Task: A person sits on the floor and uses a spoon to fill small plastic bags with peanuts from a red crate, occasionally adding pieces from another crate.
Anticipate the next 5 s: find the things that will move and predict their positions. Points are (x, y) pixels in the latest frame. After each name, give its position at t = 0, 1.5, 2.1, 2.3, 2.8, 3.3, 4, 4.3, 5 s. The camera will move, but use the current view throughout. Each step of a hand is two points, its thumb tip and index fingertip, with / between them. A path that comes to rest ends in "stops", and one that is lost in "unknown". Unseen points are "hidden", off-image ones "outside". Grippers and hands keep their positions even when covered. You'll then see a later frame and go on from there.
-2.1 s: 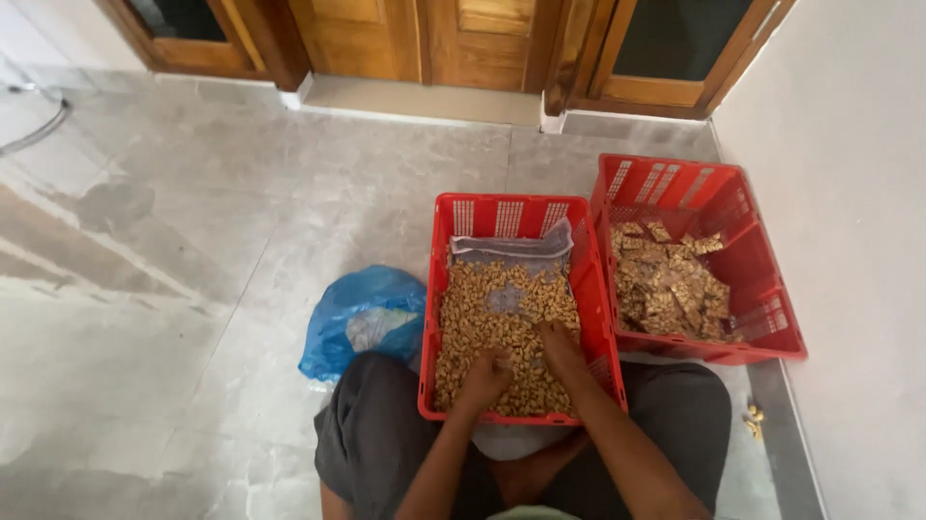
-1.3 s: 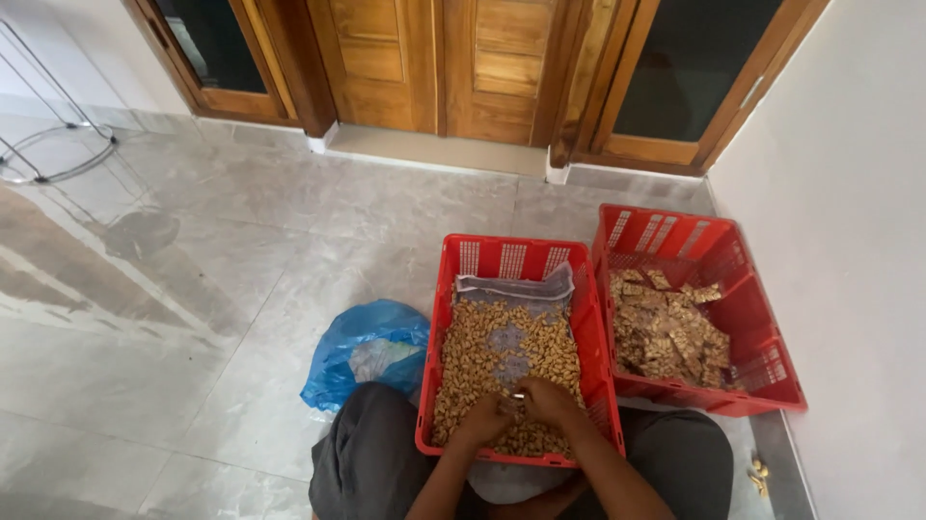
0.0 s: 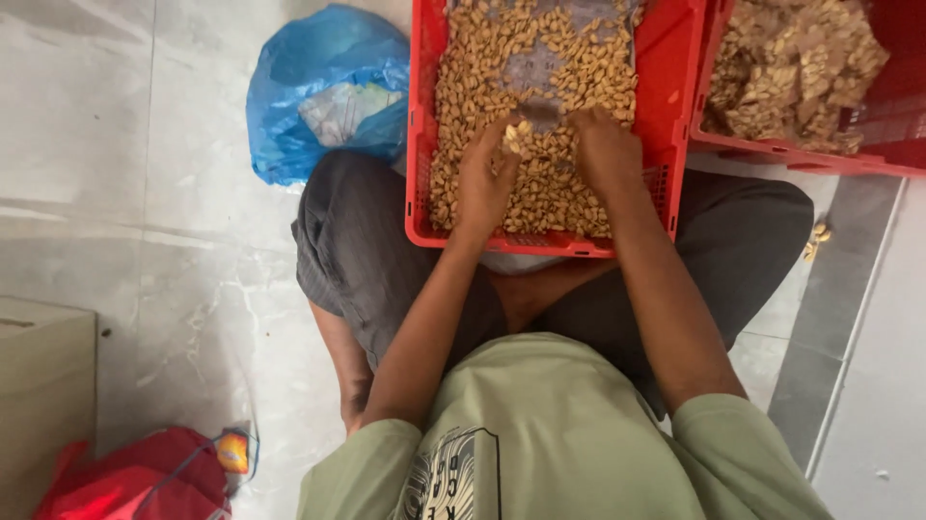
metal spoon: (567, 117) hidden (541, 115) (523, 113) (541, 141) (515, 156) (536, 137) (542, 140) (545, 109)
small clear plastic bag: (517, 139) (490, 149) (484, 148) (485, 141) (495, 156) (497, 167) (491, 156) (485, 147) (482, 169)
left hand: (513, 149)/(516, 111) (504, 144)/(499, 125) (504, 154)/(483, 123) (502, 161)/(482, 132) (501, 162)/(502, 140) (509, 169)/(508, 146) (505, 166)/(500, 145) (504, 155)/(491, 145) (516, 168)/(501, 164)
right hand: (587, 142)/(571, 125) (546, 208)/(532, 199) (562, 128)/(546, 116) (549, 127)/(531, 116) (572, 138)/(579, 135) (512, 161)/(515, 163) (564, 140)/(567, 133) (553, 163)/(547, 151) (575, 130)/(560, 114)

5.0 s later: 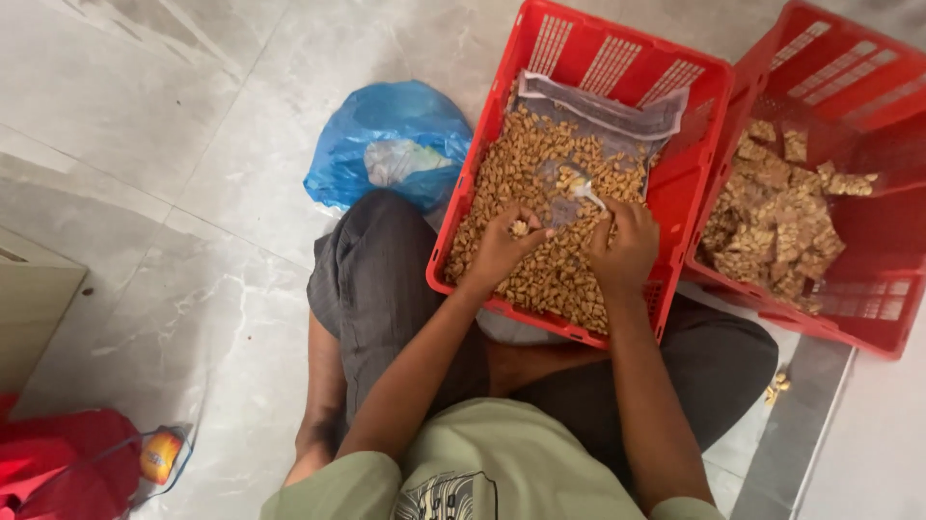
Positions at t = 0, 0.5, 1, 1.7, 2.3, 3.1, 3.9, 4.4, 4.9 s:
metal spoon: (589, 194) (577, 212) (559, 250) (574, 236) (579, 247) stops
small clear plastic bag: (521, 228) (530, 236) (541, 246) (531, 231) (548, 240) (556, 229) stops
left hand: (551, 235)/(539, 228) (556, 242)/(543, 228) (562, 246)/(548, 227) (530, 204)/(542, 190) (551, 216)/(567, 210) (550, 222)/(555, 215) (552, 222)/(553, 222) stops
right hand: (611, 216)/(601, 200) (594, 227)/(589, 217) (570, 263)/(563, 262) (583, 242)/(578, 237) (549, 249)/(546, 259) (544, 250)/(551, 237) (560, 228)/(563, 222) (567, 226)/(568, 225) (562, 231)/(565, 227)

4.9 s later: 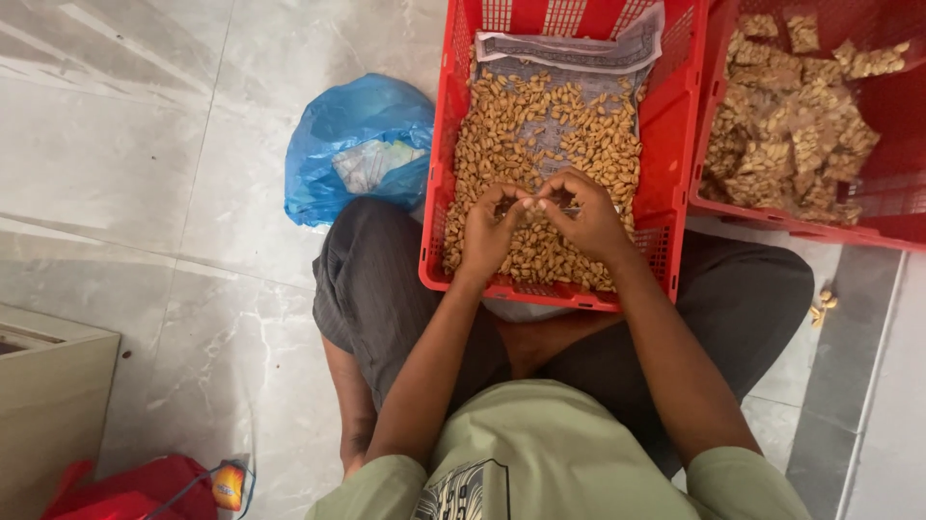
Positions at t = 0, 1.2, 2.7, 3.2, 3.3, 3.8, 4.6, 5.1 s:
small clear plastic bag: (532, 207) (526, 207) (541, 201) (539, 190) (539, 185) (535, 194) (539, 215) (536, 213)
left hand: (530, 200)/(531, 199) (511, 187)/(518, 186) (546, 213)/(538, 233) (531, 203)/(533, 194) (517, 192)/(529, 177) (526, 198)/(520, 169) (532, 204)/(535, 226) (525, 196)/(527, 228)
right hand: (540, 203)/(542, 198) (549, 203)/(544, 196) (549, 195)/(553, 227) (546, 198)/(547, 213) (545, 195)/(543, 188) (588, 169)/(561, 183) (541, 202)/(548, 230) (536, 210)/(544, 229)

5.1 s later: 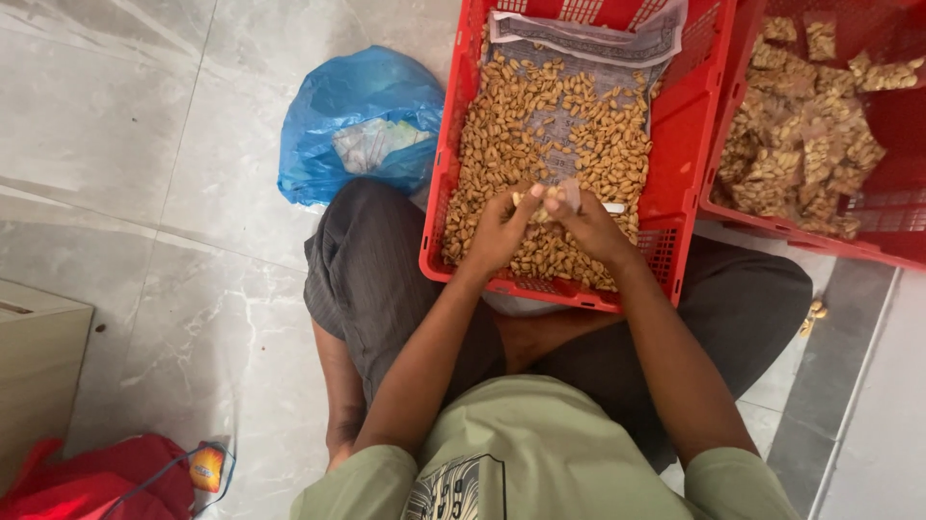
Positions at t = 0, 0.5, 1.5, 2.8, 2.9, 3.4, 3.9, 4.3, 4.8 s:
small clear plastic bag: (546, 202) (550, 201) (551, 212) (553, 217) stops
left hand: (536, 184)/(535, 217) (526, 189)/(545, 203) (545, 201)/(544, 227) (557, 215)/(557, 220) (556, 214)/(557, 222) (554, 213)/(555, 235) (555, 213)/(556, 232) (555, 216)/(557, 234) (564, 222)/(558, 237)
right hand: (545, 198)/(551, 219) (545, 199)/(556, 231) (541, 209)/(560, 235) (570, 205)/(561, 218) (566, 207)/(557, 235) (571, 208)/(566, 233) (561, 218)/(563, 241) (551, 231)/(565, 252) (575, 212)/(563, 234)

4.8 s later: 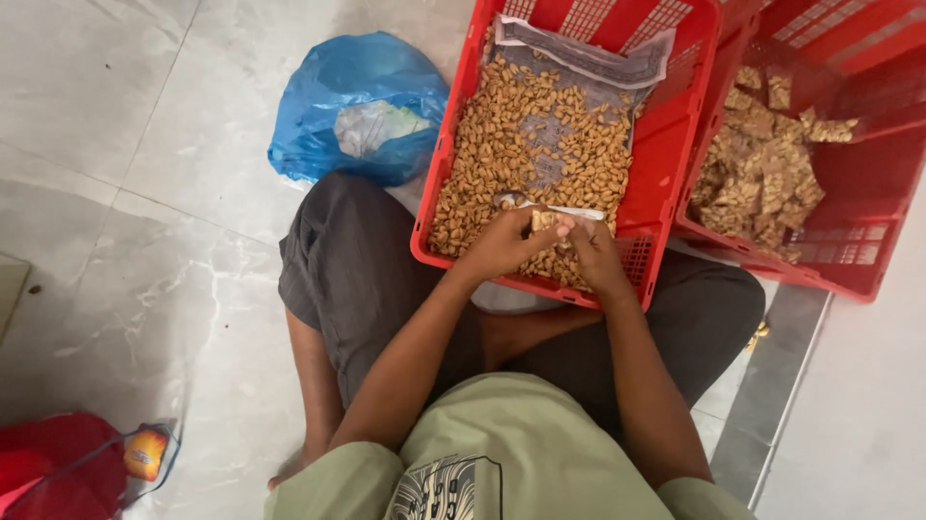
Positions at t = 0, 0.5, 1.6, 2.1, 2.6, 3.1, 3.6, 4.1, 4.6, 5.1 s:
small clear plastic bag: (554, 225) (557, 224) (556, 230) (771, 196) (797, 172) hidden hidden hidden hidden hidden
left hand: (565, 224)/(555, 240) (573, 229)/(559, 246) (554, 204)/(538, 208) (536, 206)/(549, 229) (526, 210)/(537, 218) (435, 167)/(446, 156) (329, 134)/(332, 137) (330, 132)/(332, 126) (331, 124)/(330, 121) (325, 130)/(319, 136)
right hand: (571, 218)/(558, 239) (565, 220)/(563, 248) (580, 219)/(569, 253) (804, 210)/(786, 198) (765, 232)/(822, 206) (673, 239)/(764, 229) (626, 255)/(682, 208) (624, 256)/(678, 210) (620, 251)/(671, 208) (628, 254)/(673, 210)

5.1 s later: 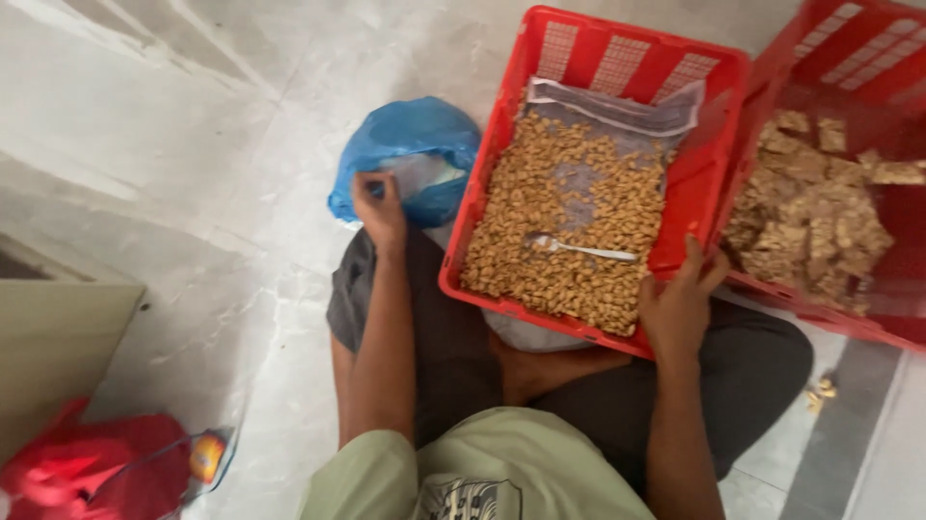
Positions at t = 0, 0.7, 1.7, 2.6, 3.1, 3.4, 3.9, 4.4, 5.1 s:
small clear plastic bag: hidden (429, 178) (540, 216) (592, 244) (583, 250) (588, 249) (596, 244) (592, 250) (512, 192)
left hand: (391, 173)/(386, 178) (441, 197)/(435, 190) (547, 206)/(540, 208) (602, 246)/(591, 235) (578, 242)/(578, 243) (583, 247)/(583, 244) (593, 258)/(595, 238) (597, 259)/(603, 230) (531, 202)/(521, 175)
right hand: (654, 280)/(694, 237) (648, 280)/(686, 238) (608, 250)/(606, 233) (594, 250)/(593, 249) (588, 247)/(591, 248) (586, 254)/(592, 244) (596, 248)/(599, 243) (593, 250)/(595, 255) (590, 254)/(592, 244)

